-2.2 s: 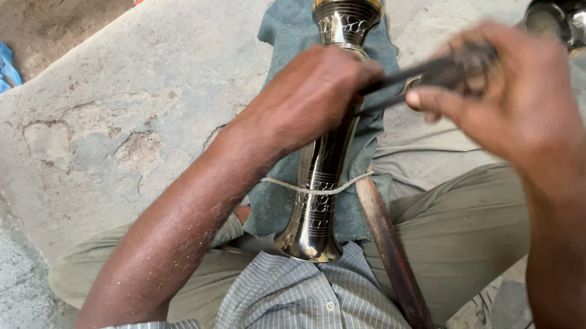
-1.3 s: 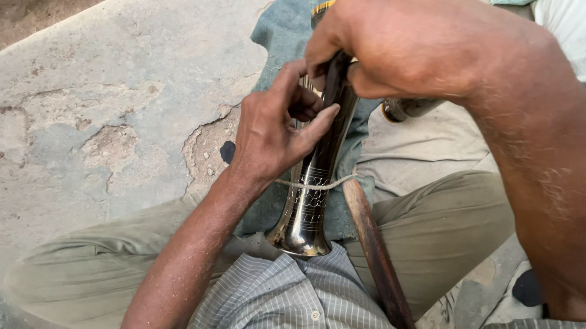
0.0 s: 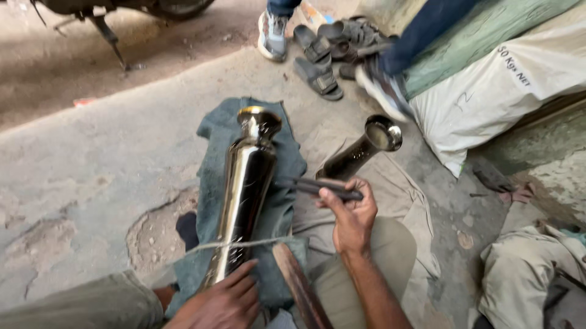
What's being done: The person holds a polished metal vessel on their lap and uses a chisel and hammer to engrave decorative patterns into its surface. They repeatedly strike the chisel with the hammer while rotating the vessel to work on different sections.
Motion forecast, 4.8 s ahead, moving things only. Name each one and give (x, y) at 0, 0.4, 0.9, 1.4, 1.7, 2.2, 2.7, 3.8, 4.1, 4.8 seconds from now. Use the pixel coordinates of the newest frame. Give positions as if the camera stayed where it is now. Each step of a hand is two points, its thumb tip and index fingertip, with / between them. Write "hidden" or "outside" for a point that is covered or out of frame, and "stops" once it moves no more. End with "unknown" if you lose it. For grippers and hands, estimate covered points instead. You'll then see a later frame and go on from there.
polished engraved metal vase: (244, 196) (239, 193) (250, 189) (256, 193) (256, 195) (263, 194) (261, 196) (259, 191) (261, 196) (262, 196)
dark metal divider compass: (319, 187) (320, 193) (339, 188) (331, 188) (332, 187) (331, 188) (297, 155) (262, 158) (298, 170) (304, 144)
wooden mallet stick: (302, 291) (302, 291) (302, 291) (302, 291) (302, 291) (302, 291) (302, 291) (302, 291) (302, 291) (391, 243)
left hand: (253, 308)/(248, 300) (230, 301)/(243, 297) (239, 303)/(242, 296) (256, 308)/(257, 301) (258, 305)/(261, 299) (270, 312)/(268, 311) (271, 172)/(270, 155) (268, 167)/(264, 157) (266, 176)/(282, 161) (277, 165)/(280, 151)
right hand: (328, 193)/(346, 186) (327, 196)/(346, 189) (345, 191)/(363, 186) (340, 193)/(358, 186) (345, 191)/(361, 184) (341, 194)/(358, 181) (297, 162)/(306, 142) (277, 147)/(257, 123) (290, 174)/(300, 147) (383, 270)/(363, 235)

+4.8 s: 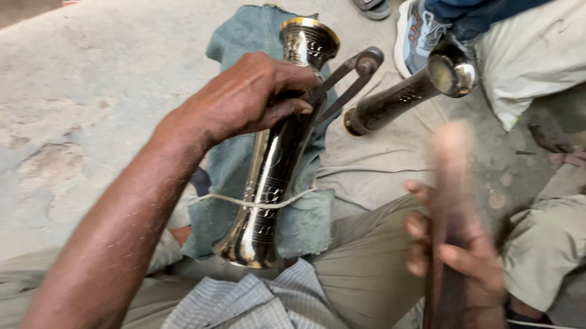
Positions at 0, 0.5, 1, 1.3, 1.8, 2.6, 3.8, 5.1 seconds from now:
dark metal divider compass: (346, 82) (346, 81) (348, 76) (351, 78) (339, 71) (342, 73) (379, 131) (318, 64)
wooden mallet stick: (449, 233) (522, 116) (489, 139) (347, 255) (318, 275) stops
left hand: (306, 108)/(311, 89) (309, 108)/(315, 91) (312, 107)/(315, 88) (312, 108)/(315, 88) (309, 110)/(311, 92) (308, 112)/(321, 84) (326, 111)/(325, 116) (295, 98)/(298, 57)
right hand: (424, 253)/(403, 206) (453, 154)/(472, 146) (430, 204)/(472, 152) (338, 291)/(345, 236) (385, 94)/(409, 42) (346, 84)/(371, 37) (367, 132)/(378, 108) (308, 81)/(298, 36)

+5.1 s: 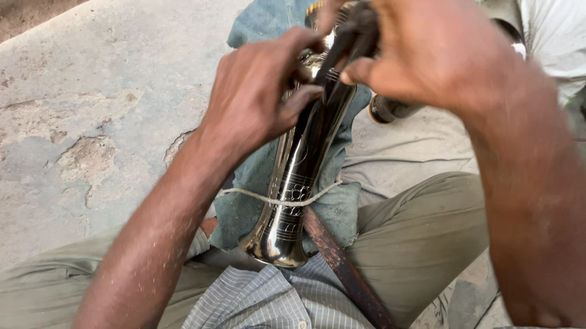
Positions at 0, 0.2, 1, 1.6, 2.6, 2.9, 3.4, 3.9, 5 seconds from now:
polished engraved metal vase: (308, 139) (307, 134) (272, 120) (310, 117) (309, 130) stops
dark metal divider compass: (346, 50) (390, 108) (365, 144) (395, 149) (419, 140) (371, 65) (308, 76) (307, 72) (363, 52)
wooden mallet stick: (348, 272) (348, 272) (348, 272) (348, 272) (348, 272) (348, 272) (348, 272) (348, 272) (542, 206)
left hand: (321, 87)/(324, 44) (358, 78)/(363, 77) (257, 240)/(274, 231) (284, 238)/(300, 234) (311, 164)/(311, 152) (327, 105)/(328, 77) (316, 106)/(305, 92) (315, 101)/(307, 79) (330, 89)/(341, 61)
right hand: (336, 69)/(326, 22) (363, 98)/(409, 73) (380, 151)/(412, 145) (398, 150)/(431, 149) (422, 126)/(465, 117) (342, 64)/(383, 27) (301, 88)/(303, 45) (306, 76)/(312, 36) (458, 246)/(493, 177)

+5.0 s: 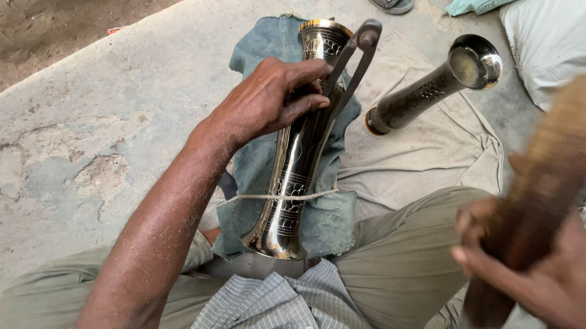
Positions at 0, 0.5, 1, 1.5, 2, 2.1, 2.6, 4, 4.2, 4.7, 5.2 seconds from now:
polished engraved metal vase: (303, 143) (301, 145) (304, 142) (303, 142) (303, 146) (304, 144) (293, 146) (297, 140) (299, 137) (295, 132) (309, 129)
dark metal divider compass: (352, 66) (352, 79) (357, 65) (377, 87) (387, 72) (353, 59) (326, 112) (422, 275) (411, 285) (381, 312) (381, 312)
wooden mallet stick: (536, 206) (470, 84) (350, 277) (348, 282) stops
thin white rope loop: (284, 197) (284, 197) (284, 197) (284, 197) (284, 197) (284, 197) (284, 197) (284, 197) (284, 197) (295, 200) (272, 272)
left hand: (323, 102)/(332, 75) (324, 107)/(333, 83) (324, 101)/(333, 77) (329, 97)/(342, 98) (339, 103)/(342, 100) (330, 107)/(329, 100) (298, 123)/(291, 112) (284, 207)/(276, 158) (291, 239)/(263, 169) (275, 208)/(259, 195) (286, 275)/(283, 267)
right hand: (459, 252)/(490, 181) (467, 158)/(494, 56) (362, 297)/(363, 249) (375, 98)/(397, 61) (379, 86)/(395, 64) (366, 69)/(370, 58) (326, 103)/(305, 98) (402, 281)/(408, 248) (376, 294)/(367, 263) (329, 202)/(341, 170) (295, 156)/(313, 106)

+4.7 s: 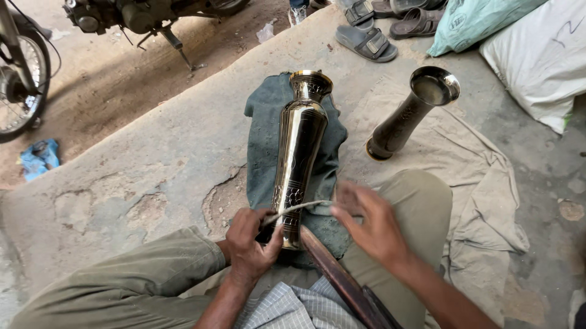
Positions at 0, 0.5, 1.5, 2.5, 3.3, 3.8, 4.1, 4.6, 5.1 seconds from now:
polished engraved metal vase: (297, 157) (304, 150) (466, 247) (440, 277) stops
polished engraved metal vase: (406, 117) (406, 117) (406, 117) (333, 119) (291, 139) (292, 144) (294, 138) (300, 152) (299, 150)
thin white rope loop: (295, 207) (280, 273) (303, 185) (286, 235) (293, 202) stops
left hand: (284, 223)/(270, 213) (298, 286)/(293, 277) (280, 193)/(275, 188) (301, 263)/(310, 242) (289, 210)/(281, 170) (301, 215)/(293, 175) (308, 209)/(302, 163) (305, 235)/(302, 193) (312, 242)/(302, 199)
right hand: (330, 214)/(339, 186) (294, 173)/(311, 136) (442, 233)/(489, 213) (311, 165)/(293, 166) (345, 162)/(340, 154) (377, 92)/(439, 10) (387, 80)/(394, 13) (328, 223)/(325, 212) (337, 307)/(342, 278)

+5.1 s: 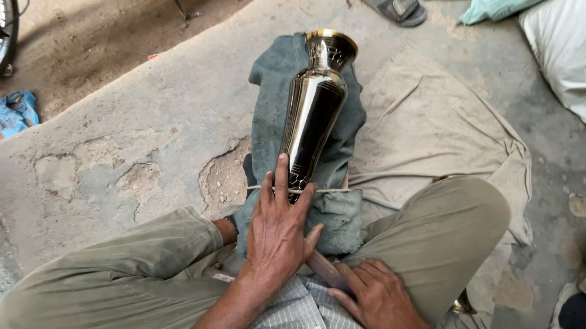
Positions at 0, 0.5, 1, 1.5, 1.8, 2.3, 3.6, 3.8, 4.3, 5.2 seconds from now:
dark metal divider compass: hidden (426, 318) (348, 98) (331, 109) (339, 140) (340, 131) (340, 109) (341, 114) (364, 156) (314, 139)
wooden mallet stick: (334, 277) (334, 277) (334, 277) (334, 277) (334, 277) (350, 291) (349, 274) stops
left hand: (318, 230)/(310, 185) (316, 236)/(310, 192) (318, 143)/(325, 116) (319, 142)/(328, 117) (317, 144)/(334, 132) (317, 145)/(328, 124) (319, 144)/(327, 117) (319, 147)/(330, 123) (333, 147)/(343, 147) (306, 147)/(300, 134)
right hand: (338, 294)/(345, 266) (424, 312)/(423, 297) (370, 82)/(372, 76) (345, 97)/(354, 89) (343, 125)/(365, 90) (341, 302)/(352, 274) (400, 163)/(406, 137) (367, 116)/(383, 59) (354, 155)/(365, 133) (329, 157)/(313, 145)

